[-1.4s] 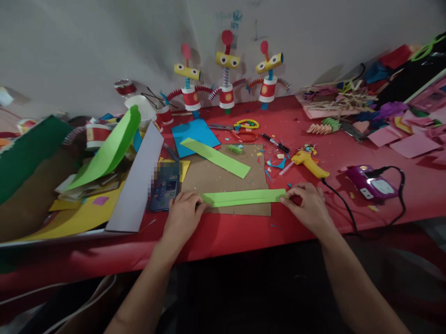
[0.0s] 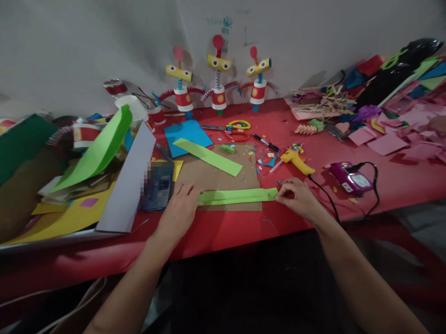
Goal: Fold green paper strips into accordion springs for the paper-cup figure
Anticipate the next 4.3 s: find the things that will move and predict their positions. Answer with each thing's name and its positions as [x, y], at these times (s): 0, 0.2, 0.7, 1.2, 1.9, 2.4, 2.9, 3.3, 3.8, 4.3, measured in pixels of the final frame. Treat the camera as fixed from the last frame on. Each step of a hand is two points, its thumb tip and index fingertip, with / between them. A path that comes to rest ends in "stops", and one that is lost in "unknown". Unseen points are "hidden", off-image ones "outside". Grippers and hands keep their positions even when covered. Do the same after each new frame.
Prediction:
light green paper strip: [231, 197] [233, 196] [229, 202] [230, 202] [234, 202] [233, 203] [232, 204] [237, 202] [227, 186] [227, 202]
left hand: [199, 200]/[204, 196] [200, 208]/[217, 198] [258, 199]/[255, 199] [259, 201]/[254, 202] [236, 205]/[232, 205] [191, 215]/[192, 215] [180, 219]/[186, 213] [200, 228]/[200, 213] [248, 216]/[237, 199] [223, 202]/[230, 181]
right hand: [277, 196]/[281, 198] [278, 196]/[282, 198] [279, 195]/[281, 197] [280, 195]/[283, 198] [262, 222]/[256, 202] [261, 221]/[256, 201] [262, 221]/[256, 202] [262, 220]/[256, 203] [265, 214]/[255, 204] [262, 201]/[262, 179]

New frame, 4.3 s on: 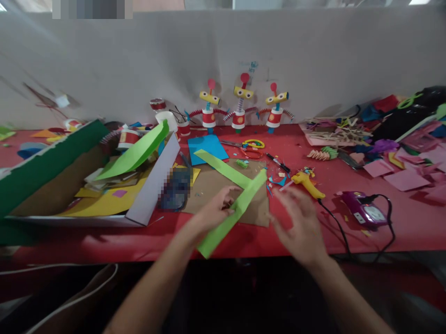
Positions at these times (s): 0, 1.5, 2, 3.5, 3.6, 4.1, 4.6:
light green paper strip: [237, 210] [236, 198] [235, 198] [232, 197] [230, 198] [231, 199] [231, 202]
left hand: [234, 210]/[243, 191] [264, 209]/[261, 208] [262, 208]/[259, 210] [257, 198]/[253, 200] [256, 198]/[253, 200] [256, 200]/[251, 200] [245, 203]/[242, 205]
right hand: [271, 214]/[272, 193] [278, 210]/[274, 206] [275, 211]/[275, 208] [278, 200]/[280, 205] [277, 200]/[280, 205] [280, 205]/[269, 199] [259, 222]/[255, 203]

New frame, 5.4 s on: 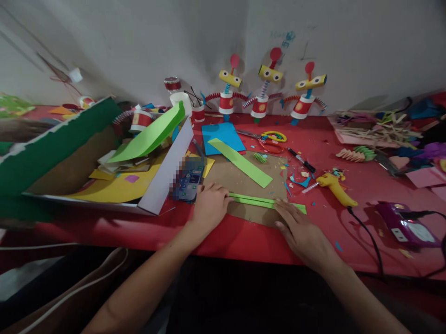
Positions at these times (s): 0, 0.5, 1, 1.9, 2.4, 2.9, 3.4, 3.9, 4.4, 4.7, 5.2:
light green paper strip: [254, 201] [255, 201] [255, 202] [256, 202] [257, 203] [257, 201] [258, 201] [258, 173] [226, 153] [226, 156] [221, 158]
left hand: [232, 197]/[228, 200] [216, 195]/[215, 199] [213, 195]/[223, 189] [239, 217]/[244, 198] [243, 223]/[248, 201] [242, 219]/[248, 201] [242, 218]/[249, 201] [262, 210]/[264, 199] [268, 162]/[265, 165] [264, 167]/[264, 162] [258, 166]/[259, 161]
right hand: [278, 224]/[273, 204] [273, 222]/[271, 204] [265, 225]/[263, 203] [250, 223]/[251, 201] [254, 223]/[251, 203] [282, 226]/[282, 206] [321, 219]/[319, 206] [308, 186]/[310, 185] [272, 164]/[270, 162] stops

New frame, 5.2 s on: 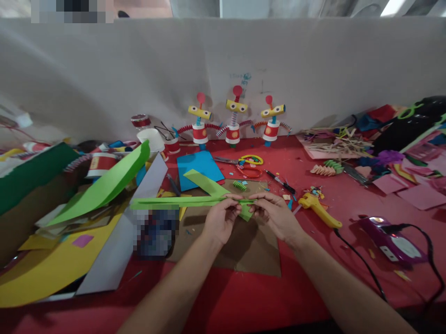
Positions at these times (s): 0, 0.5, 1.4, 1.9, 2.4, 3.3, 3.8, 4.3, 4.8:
light green paper strip: [195, 201] [189, 195] [208, 199] [218, 193] [228, 188] [244, 191] [233, 215] [249, 201] [250, 202]
left hand: [237, 203]/[237, 198] [239, 198]/[236, 195] [240, 196]/[239, 196] [236, 193]/[233, 189] [219, 188]/[219, 188] [227, 199]/[228, 187] [246, 208]/[252, 213] [250, 205]/[249, 213] [254, 206]/[249, 215]
right hand: [253, 201]/[250, 198] [253, 204]/[249, 202] [254, 197]/[255, 201] [264, 192]/[266, 192] [267, 189]/[271, 190] [280, 184]/[284, 185] [263, 192]/[265, 194] stops

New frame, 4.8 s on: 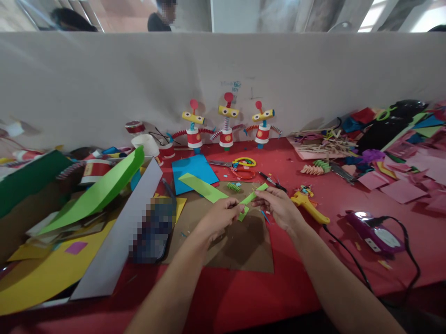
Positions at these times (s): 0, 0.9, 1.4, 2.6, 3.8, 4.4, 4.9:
light green paper strip: [242, 202] [247, 203] [246, 203] [249, 216] [248, 205] [254, 202] [272, 185]
left hand: [246, 206]/[242, 215] [249, 208]/[249, 213] [249, 207]/[248, 213] [258, 220]/[260, 214] [250, 208]/[246, 215] [252, 213]/[250, 217] [247, 209]/[249, 205]
right hand: [254, 192]/[255, 195] [260, 186]/[260, 194] [262, 183]/[260, 193] [261, 186]/[262, 190] [254, 193]/[253, 190] [263, 187]/[264, 184] [283, 176]/[285, 177]

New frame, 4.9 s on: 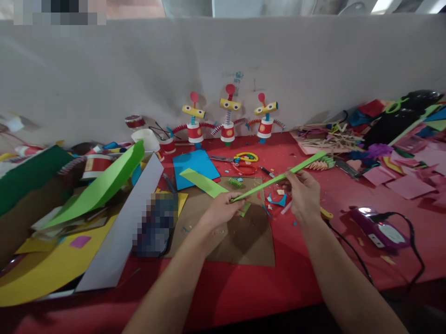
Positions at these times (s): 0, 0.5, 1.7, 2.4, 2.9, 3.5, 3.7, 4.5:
light green paper strip: [275, 180] [271, 180] [268, 180] [265, 184] [259, 186] [272, 180] [271, 181] [247, 190]
left hand: [248, 204]/[251, 201] [240, 188]/[238, 186] [248, 206]/[246, 206] [239, 203]/[238, 204] [232, 201]/[231, 200] [239, 200]/[237, 200] [239, 202]/[239, 203] [226, 201]/[229, 197]
right hand: [285, 171]/[288, 172] [284, 172]/[287, 171] [255, 189]/[254, 189] [270, 178]/[270, 180] [284, 171]/[285, 173] [249, 188]/[247, 194] [259, 183]/[257, 188] [270, 176]/[270, 180]

